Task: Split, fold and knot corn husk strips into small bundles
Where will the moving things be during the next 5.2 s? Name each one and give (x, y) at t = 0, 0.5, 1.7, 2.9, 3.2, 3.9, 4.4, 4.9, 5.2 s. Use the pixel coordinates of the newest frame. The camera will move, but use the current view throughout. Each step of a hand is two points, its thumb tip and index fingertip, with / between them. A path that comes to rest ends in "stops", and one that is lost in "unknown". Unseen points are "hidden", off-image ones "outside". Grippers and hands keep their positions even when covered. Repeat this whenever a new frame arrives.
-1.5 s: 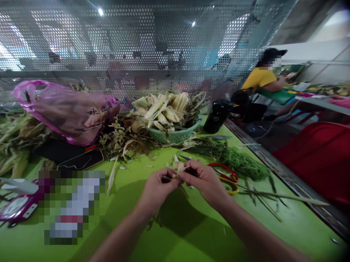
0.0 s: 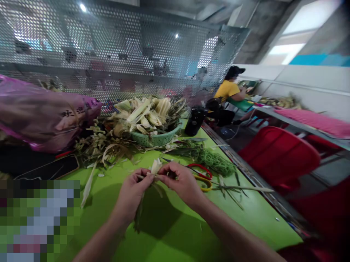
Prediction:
corn husk bundle: (154, 173) (146, 176) (151, 175) (154, 174) (148, 172) (153, 178) (148, 172) (151, 172) (150, 177)
left hand: (157, 175)/(152, 176) (151, 173)/(147, 175) (152, 175)/(152, 175) (155, 177)/(152, 177) (149, 171)/(145, 171) (156, 188)/(156, 187) (148, 172)/(145, 170) (148, 178)/(150, 178) (153, 189)/(153, 186)
right hand: (160, 174)/(161, 174) (198, 155)/(192, 155) (157, 163)/(159, 160) (157, 173)/(158, 174) (156, 175)/(152, 177) (156, 175)/(158, 177) (154, 174)/(152, 176) (155, 182)/(154, 185) (155, 175)/(157, 178)

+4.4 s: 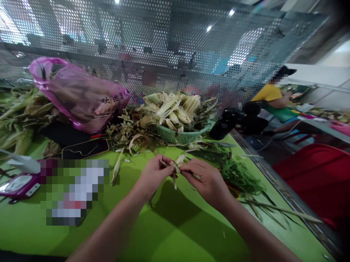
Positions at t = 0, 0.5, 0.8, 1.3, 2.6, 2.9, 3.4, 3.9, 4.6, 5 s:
corn husk bundle: (176, 167) (178, 168) (178, 173) (174, 167) (177, 167) (178, 168) (182, 166) (179, 166) (182, 170) (183, 177)
left hand: (177, 167)/(173, 165) (174, 174)/(176, 173) (179, 185)/(180, 182) (174, 166)/(170, 166) (179, 166)/(176, 166) (177, 167)/(175, 167) (179, 169)/(180, 169) (176, 166)/(176, 168) (181, 176)/(185, 168) (177, 166)/(183, 168)
right hand: (183, 171)/(180, 172) (183, 179)/(180, 181) (184, 172)/(184, 175) (182, 172)/(178, 173) (183, 172)/(179, 172) (182, 174)/(178, 177) (184, 164)/(184, 166) (182, 169)/(179, 171) (183, 165)/(183, 170) (185, 167)/(185, 170)

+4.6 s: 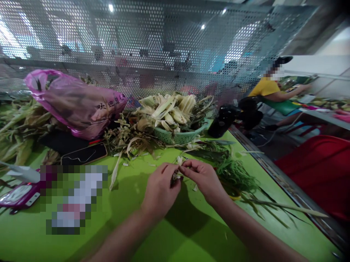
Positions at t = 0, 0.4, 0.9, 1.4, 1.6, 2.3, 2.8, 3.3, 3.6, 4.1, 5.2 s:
corn husk bundle: (178, 171) (179, 178) (178, 181) (181, 183) (183, 184) (187, 191) (184, 193) (182, 197) (181, 198) (178, 193) (178, 190)
red and yellow handled scissors: (231, 194) (231, 194) (231, 194) (231, 194) (231, 194) (231, 194) (231, 194) (231, 194) (212, 176) (228, 195) (223, 201)
left hand: (178, 178)/(182, 169) (172, 168)/(180, 169) (176, 167)/(172, 171) (179, 172)/(178, 173) (183, 175)/(181, 176) (189, 178)/(183, 179) (184, 176)/(181, 178) (184, 180)/(181, 183) (184, 180)/(180, 182) (179, 173)/(176, 175) (177, 172)/(174, 173)
right hand: (179, 167)/(180, 171) (181, 168)/(182, 171) (178, 170)/(181, 173) (189, 172)/(187, 175) (187, 172)/(186, 175) (193, 177)/(190, 177) (209, 180)/(205, 181) (229, 180)/(224, 179) (237, 194)/(222, 178) (243, 210)/(223, 187) (230, 221)/(209, 189)

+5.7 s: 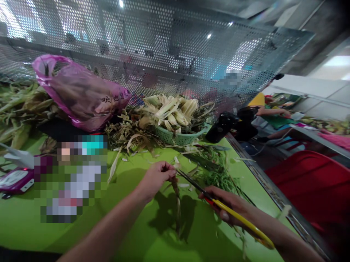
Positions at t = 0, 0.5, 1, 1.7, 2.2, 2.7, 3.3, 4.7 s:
red and yellow handled scissors: (213, 200) (211, 200) (206, 196) (243, 164) (222, 183) stops
right hand: (215, 212)/(203, 200) (214, 210)/(202, 198) (199, 203)/(196, 194) (237, 160)/(227, 156) (220, 175)/(213, 168) (179, 169)/(175, 169) (179, 175)/(178, 174) (177, 174)/(175, 172)

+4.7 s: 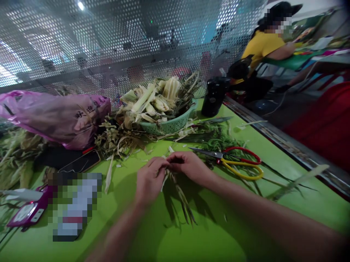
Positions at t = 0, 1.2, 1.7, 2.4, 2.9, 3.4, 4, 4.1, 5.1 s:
corn husk bundle: (174, 180) (169, 177) (168, 174) (163, 170) (161, 179) (167, 174) stops
left hand: (164, 166)/(170, 166) (159, 166)/(160, 168) (160, 168)/(162, 167) (160, 166)/(164, 165) (155, 165)/(159, 165) (160, 164)/(161, 165) (163, 163)/(161, 165) (163, 163)/(162, 165) (163, 165)/(162, 169)
right hand: (167, 166)/(165, 165) (179, 163)/(177, 165) (166, 162)/(164, 158) (76, 232)/(76, 231) (121, 168)/(120, 166) (174, 163)/(165, 158) (174, 165)/(174, 163) (171, 166)/(173, 162) (179, 165)/(177, 168)

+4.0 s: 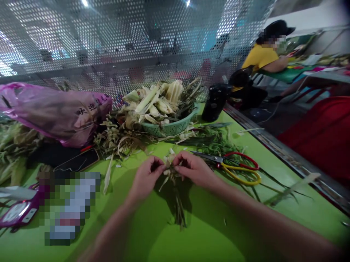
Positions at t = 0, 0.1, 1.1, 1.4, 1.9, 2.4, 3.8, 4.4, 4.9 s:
left hand: (165, 165)/(163, 167) (165, 165)/(163, 167) (165, 167)/(164, 171) (170, 167)/(169, 171) (169, 169)/(169, 169) (171, 174)/(171, 172) (166, 172)/(166, 168) (165, 170)/(170, 167) (166, 167)/(170, 166)
right hand: (176, 167)/(176, 166) (173, 168)/(175, 165) (180, 168)/(178, 171) (179, 167)/(177, 169) (176, 169)/(179, 170) (172, 167)/(172, 170) (174, 169)/(173, 171) (176, 171)/(175, 172) (175, 167)/(169, 163)

